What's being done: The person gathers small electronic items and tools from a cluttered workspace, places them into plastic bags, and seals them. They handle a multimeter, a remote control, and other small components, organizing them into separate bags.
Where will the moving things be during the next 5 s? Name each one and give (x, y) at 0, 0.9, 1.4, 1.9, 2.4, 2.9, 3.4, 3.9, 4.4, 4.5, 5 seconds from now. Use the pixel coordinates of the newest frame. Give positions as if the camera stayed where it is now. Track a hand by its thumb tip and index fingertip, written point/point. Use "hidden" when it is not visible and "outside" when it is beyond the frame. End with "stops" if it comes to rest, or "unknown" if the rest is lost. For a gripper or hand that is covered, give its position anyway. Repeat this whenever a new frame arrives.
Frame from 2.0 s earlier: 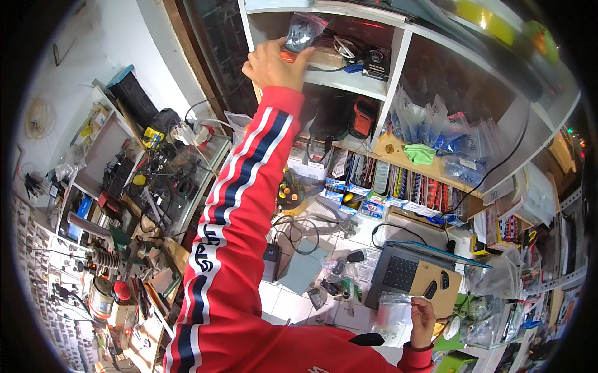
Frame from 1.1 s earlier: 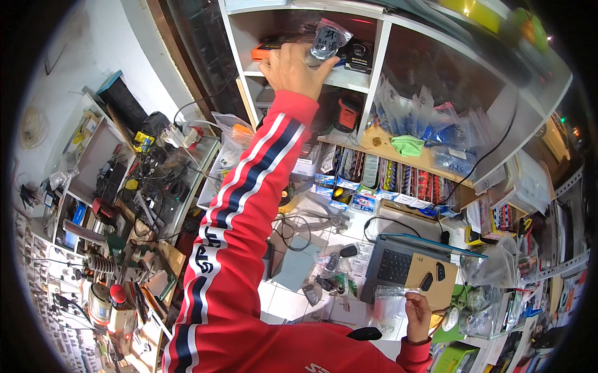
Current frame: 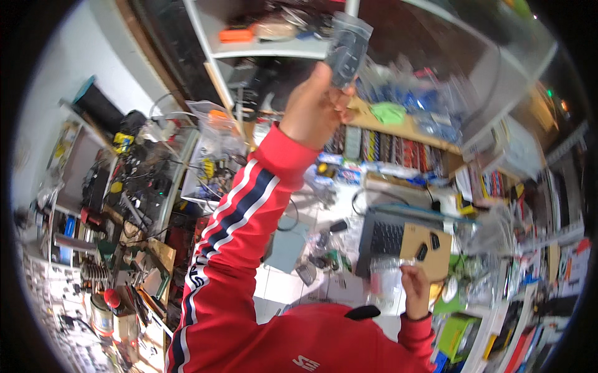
car key fob in a small marked plastic bag: (347, 52) (456, 259) (462, 268) (460, 269) (455, 269) (451, 269) (447, 272) (448, 263) (437, 264) stops
left hand: (324, 69)/(355, 77) (450, 251)/(459, 232) (448, 281)/(450, 259) (447, 284)/(449, 262) (449, 280)/(448, 265) (446, 278)/(445, 264) (436, 260)/(451, 284) (436, 260)/(438, 247) (437, 266)/(440, 261) (437, 266)/(440, 261) (433, 257)/(436, 253)
right hand: (406, 276)/(406, 268) (465, 271)/(476, 254) (487, 270)/(484, 259) (485, 269)/(482, 259) (482, 267)/(477, 256) (479, 267)/(471, 255) (459, 274)/(466, 248) (451, 276)/(457, 259) (431, 279)/(439, 266) stops

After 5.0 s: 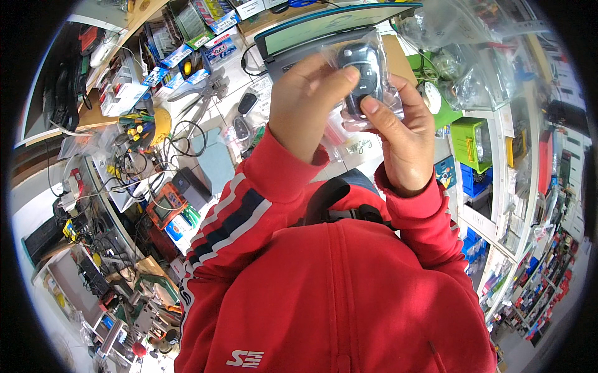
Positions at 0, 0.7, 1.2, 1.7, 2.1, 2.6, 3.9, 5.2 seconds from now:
car key fob in a small marked plastic bag: (361, 76) (347, 82) (319, 126) (314, 128) (345, 128) (381, 139) (364, 144) hidden
clear plastic box with blue label: (221, 49) (221, 49) (221, 49) (221, 49) (225, 47) (228, 44) (309, 140) (414, 154)
left hand: (346, 68)/(354, 59) (316, 66)/(326, 61) (313, 116)/(317, 111) (270, 96)/(273, 93) (228, 51)/(227, 50) (228, 65)/(218, 44) (315, 160)/(299, 120) (402, 168)/(392, 146)
right hand: (371, 104)/(369, 78) (378, 101)/(363, 87) (335, 138)/(334, 122) (329, 132)/(328, 123) (358, 136)/(357, 128) (393, 149)/(391, 144) (370, 161)/(367, 146) (406, 165)/(404, 141)

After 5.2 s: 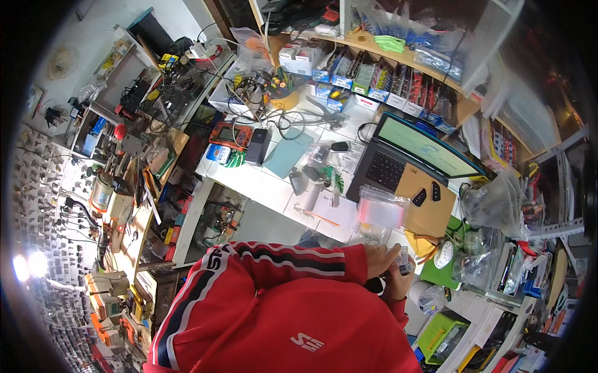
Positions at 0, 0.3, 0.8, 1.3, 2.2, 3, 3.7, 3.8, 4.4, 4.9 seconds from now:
car key fob in a small marked plastic bag: hidden (402, 283) (440, 287) (456, 294) (440, 271) (431, 270) (422, 264) (416, 266) (385, 264) hidden
clear plastic box with blue label: (403, 262) (415, 275) (454, 269) (464, 272) (444, 269) (435, 265) (429, 262) (422, 262) (391, 258) (357, 211)
left hand: (386, 265)/(394, 243) (398, 272)/(412, 255) (448, 226)/(447, 230) (459, 235)/(462, 243) (439, 238)/(439, 244) (431, 236)/(431, 241) (428, 235)/(430, 243) (423, 237)/(425, 246) (386, 240)/(383, 244) (345, 216)/(360, 202)
right hand: (392, 261)/(403, 252) (408, 279)/(413, 260) (443, 286)/(459, 250) (456, 292)/(474, 264) (437, 286)/(454, 276) (428, 284)/(448, 276) (431, 276)/(439, 269) (428, 276)/(431, 270) (405, 262)/(428, 250) (384, 216)/(378, 203)

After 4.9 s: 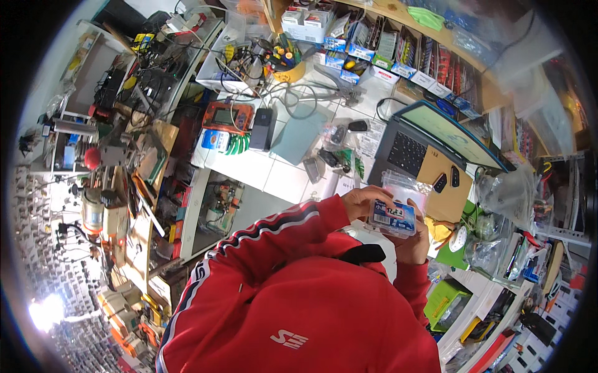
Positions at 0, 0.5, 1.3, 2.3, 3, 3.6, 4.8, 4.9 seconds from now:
clear plastic box with blue label: (393, 217) (348, 163) (359, 95) (384, 82) stops
black key fob with silver trim: (358, 126) (358, 126) (358, 126) (358, 126) (358, 126) (358, 126) (364, 123) (383, 127)
black key fob shell: (439, 183) (439, 183) (439, 183) (439, 183) (439, 183) (436, 177) (445, 169) (445, 169)
left hand: (377, 217)/(393, 203) (338, 172)/(350, 143) (358, 103)/(349, 94) (323, 135)/(327, 126) (314, 160)/(321, 152) (313, 181)/(317, 173) (371, 127)/(366, 120) (387, 126)/(385, 124)
right hand: (417, 218)/(408, 200) (367, 177)/(373, 164) (373, 157)/(376, 153) (380, 206)/(386, 198) (408, 228)/(410, 225) (426, 180)/(437, 185) (431, 224)/(434, 219) (427, 224)/(431, 218)

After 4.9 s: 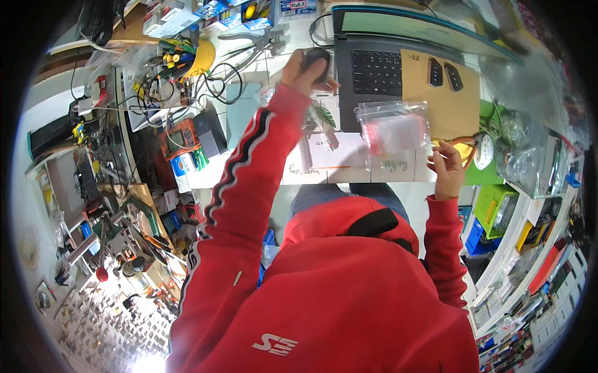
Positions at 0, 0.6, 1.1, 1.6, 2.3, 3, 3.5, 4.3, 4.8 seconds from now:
pack of red-striped zip bags: (393, 130) (393, 130) (393, 130) (393, 130) (393, 130) (399, 131) (386, 116) (543, 252) (506, 301)
black key fob with silver trim: (316, 65) (458, 161) (440, 171) (425, 151) (304, 118) (293, 105) stops
left hand: (322, 61)/(321, 56) (453, 159)/(462, 140) (434, 148)/(448, 143) (423, 155)/(434, 133) (304, 123)/(301, 116) (358, 113)/(362, 93) (349, 85)/(343, 78) (538, 197)/(542, 185) (515, 272)/(515, 264)
right hand: (436, 154)/(439, 144) (419, 177)/(423, 167) (413, 174)/(416, 166) (432, 170)/(430, 155) (394, 175)/(392, 162) (413, 227)/(416, 218) (450, 262)/(451, 256) (514, 236)/(519, 216) (495, 309)/(494, 299)

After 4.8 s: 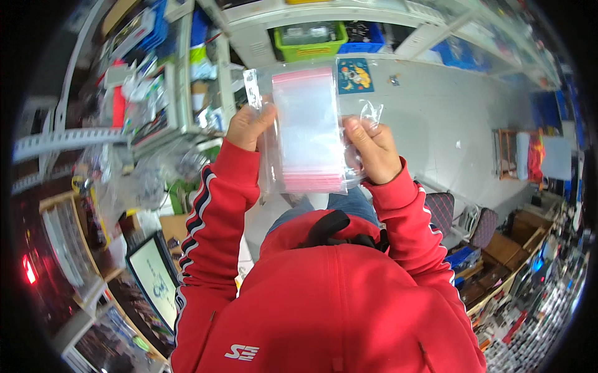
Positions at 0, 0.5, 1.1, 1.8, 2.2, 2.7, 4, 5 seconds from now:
pack of red-striped zip bags: (306, 129) (356, 99) (238, 309) (250, 326) (249, 326) (266, 325) (263, 329) (180, 324)
brown paper envelope: (188, 245) (188, 245) (188, 245) (198, 235) (199, 248) (217, 290) (109, 216) hidden
black key fob shell: (178, 257) (178, 257) (178, 257) (187, 248) (188, 261) (206, 301) (212, 321) (212, 321)
black key fob shell: (173, 243) (173, 243) (173, 243) (180, 232) (180, 248) (198, 292) (205, 316) (205, 316)
empty clear plastic bag: (357, 145) (392, 104) (243, 270) (253, 287) (247, 290) (258, 291) (259, 299) (183, 240)
left hand: (270, 109)/(272, 97) (331, 97)/(330, 100) (247, 306)/(249, 303) (267, 322)/(274, 314) (268, 323)/(267, 311) (284, 319)/(281, 309) (281, 333)/(278, 322) (192, 318)/(189, 299)
right hand: (353, 120)/(334, 130) (394, 73)/(377, 82) (197, 214)/(191, 204) (191, 208)/(188, 194) (186, 222)/(186, 215) (203, 273)/(200, 268) (94, 175)/(95, 174) (179, 222)/(180, 220)

